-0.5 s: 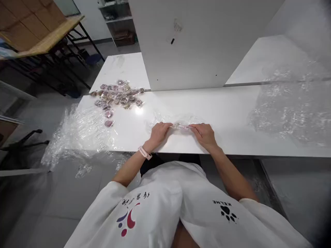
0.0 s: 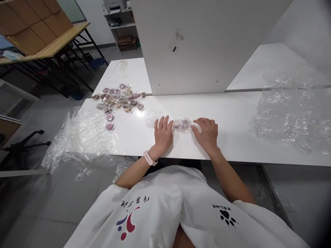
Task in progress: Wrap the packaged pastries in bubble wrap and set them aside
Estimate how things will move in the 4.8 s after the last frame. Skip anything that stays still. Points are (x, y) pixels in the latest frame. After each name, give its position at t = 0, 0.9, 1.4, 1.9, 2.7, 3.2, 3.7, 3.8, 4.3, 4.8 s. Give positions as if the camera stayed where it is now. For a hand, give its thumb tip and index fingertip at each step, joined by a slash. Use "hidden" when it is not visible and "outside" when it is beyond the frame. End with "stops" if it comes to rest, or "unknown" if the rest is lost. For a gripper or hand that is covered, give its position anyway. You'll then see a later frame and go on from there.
bubble-wrapped pastry bundle: (180, 125) (195, 128) (205, 129) (238, 83) hidden hidden hidden hidden hidden hidden
clear bubble wrap sheet: hidden hidden hidden hidden (225, 124) (163, 129) (168, 129) stops
pair of brown packaged pastries: hidden hidden hidden hidden hidden hidden hidden (124, 103) (125, 102) (191, 143)
left hand: (169, 129)/(172, 120) (189, 121)/(185, 125) (188, 136)/(187, 129) (170, 141)/(169, 133) (165, 135)/(166, 131) (142, 139)/(139, 134) (134, 112)/(129, 102) (135, 110)/(130, 103) (132, 109)/(135, 97) (176, 151)/(185, 139)
right hand: (193, 126)/(193, 122) (204, 131)/(200, 130) (211, 124)/(213, 124) (236, 78)/(239, 78) (200, 131)/(194, 129) (177, 149)/(174, 143) (213, 139)/(214, 141) (213, 138)/(214, 140) (198, 135)/(199, 135) (222, 128)/(226, 124)

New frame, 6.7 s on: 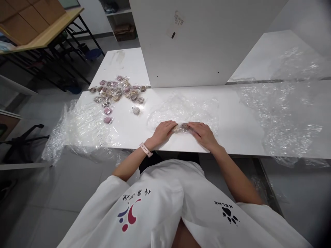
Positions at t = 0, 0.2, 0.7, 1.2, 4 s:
clear bubble wrap sheet: (182, 117) (182, 119) (184, 122) (182, 125) hidden
left hand: (175, 132)/(178, 126) (174, 125)/(173, 124) (172, 134)/(173, 133) (169, 120)/(168, 118) unknown
right hand: (191, 131)/(186, 125) (192, 126)/(191, 128) (197, 134)/(194, 131) (197, 122)/(201, 123) (173, 138)/(169, 136)

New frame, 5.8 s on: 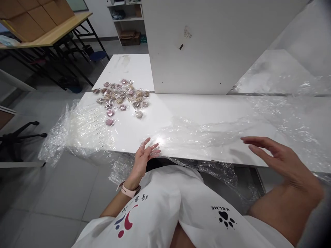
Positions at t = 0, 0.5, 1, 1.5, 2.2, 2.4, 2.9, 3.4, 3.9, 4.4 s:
clear bubble wrap sheet: (199, 140) (170, 130) (175, 127) (175, 127) (185, 126) (184, 121) (182, 122) (183, 126) (184, 128) (184, 135)
pale packaged pastry: (139, 114) (139, 114) (139, 114) (139, 114) (139, 114) (175, 133) (177, 133) (176, 135) (177, 133) (177, 139)
left hand: (153, 146)/(151, 139) (142, 119)/(136, 105) (136, 105)/(137, 101) (188, 155)/(194, 145) (164, 135)/(164, 137) (161, 131)/(163, 132) (175, 141)/(180, 134) (175, 132)/(169, 131) (174, 133)/(173, 131) (172, 141)/(176, 136)
right hand: (238, 145)/(231, 139) (186, 124)/(184, 116) (187, 122)/(185, 115) (188, 120)/(187, 114) (201, 140)/(200, 142) (193, 132)/(196, 134) (186, 142)/(183, 131) (188, 132)/(191, 134) (192, 136)/(193, 140) (192, 144)/(190, 138)

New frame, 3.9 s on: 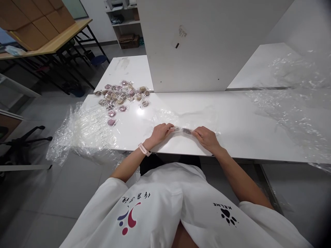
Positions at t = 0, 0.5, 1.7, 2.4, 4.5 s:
clear bubble wrap sheet: (183, 124) (183, 130) (175, 126) (161, 132) hidden
left hand: (173, 130)/(173, 128) (172, 137)/(176, 133) (186, 145)/(184, 132) (156, 145)/(157, 141) (166, 138)/(165, 130)
right hand: (192, 132)/(193, 136) (192, 140)/(190, 134) (184, 131)/(183, 126) (172, 139)/(168, 136) unknown

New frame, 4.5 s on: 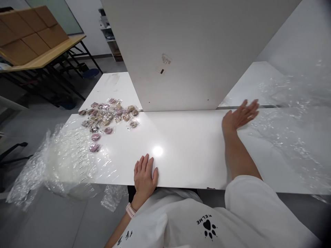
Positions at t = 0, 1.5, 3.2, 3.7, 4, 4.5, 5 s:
clear bubble wrap sheet: hidden (172, 161) (186, 154) (181, 153) (181, 153) (186, 154) (184, 149)
dark brown packaged pastry: hidden (105, 139) (105, 139) (105, 139) (105, 139) (105, 139) (145, 151)
pink packaged pastry: hidden (98, 144) (98, 144) hidden hidden hidden (141, 146)
left hand: (155, 168)/(153, 158) (128, 158)/(130, 156) (148, 183)/(144, 184) (126, 139)/(124, 130) (124, 137)/(128, 134) (160, 158)/(169, 157) (140, 153)/(146, 146)

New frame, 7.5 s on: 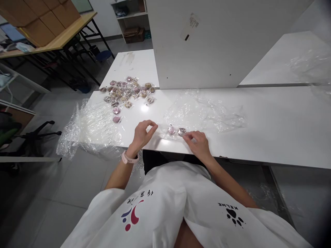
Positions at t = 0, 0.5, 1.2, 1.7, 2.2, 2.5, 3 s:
clear bubble wrap sheet: (195, 117) (197, 116) (199, 122) (197, 126) stops
dark brown packaged pastry: (182, 132) (183, 131) (188, 135) (190, 133) (192, 129) stops
pink packaged pastry: (172, 130) (175, 130) (176, 134) (177, 132) (178, 128) stops
left hand: (157, 125)/(156, 127) (175, 134)/(178, 127) (175, 138)/(176, 130) (174, 126)/(173, 125) (176, 124)/(175, 124) (165, 126)/(162, 119) (170, 133)/(168, 132)
right hand: (184, 135)/(185, 137) (188, 126)/(185, 122) (192, 134)/(192, 130) (198, 128)/(199, 129) (199, 126)/(198, 129) (195, 132)/(193, 126) (191, 132)/(190, 127)

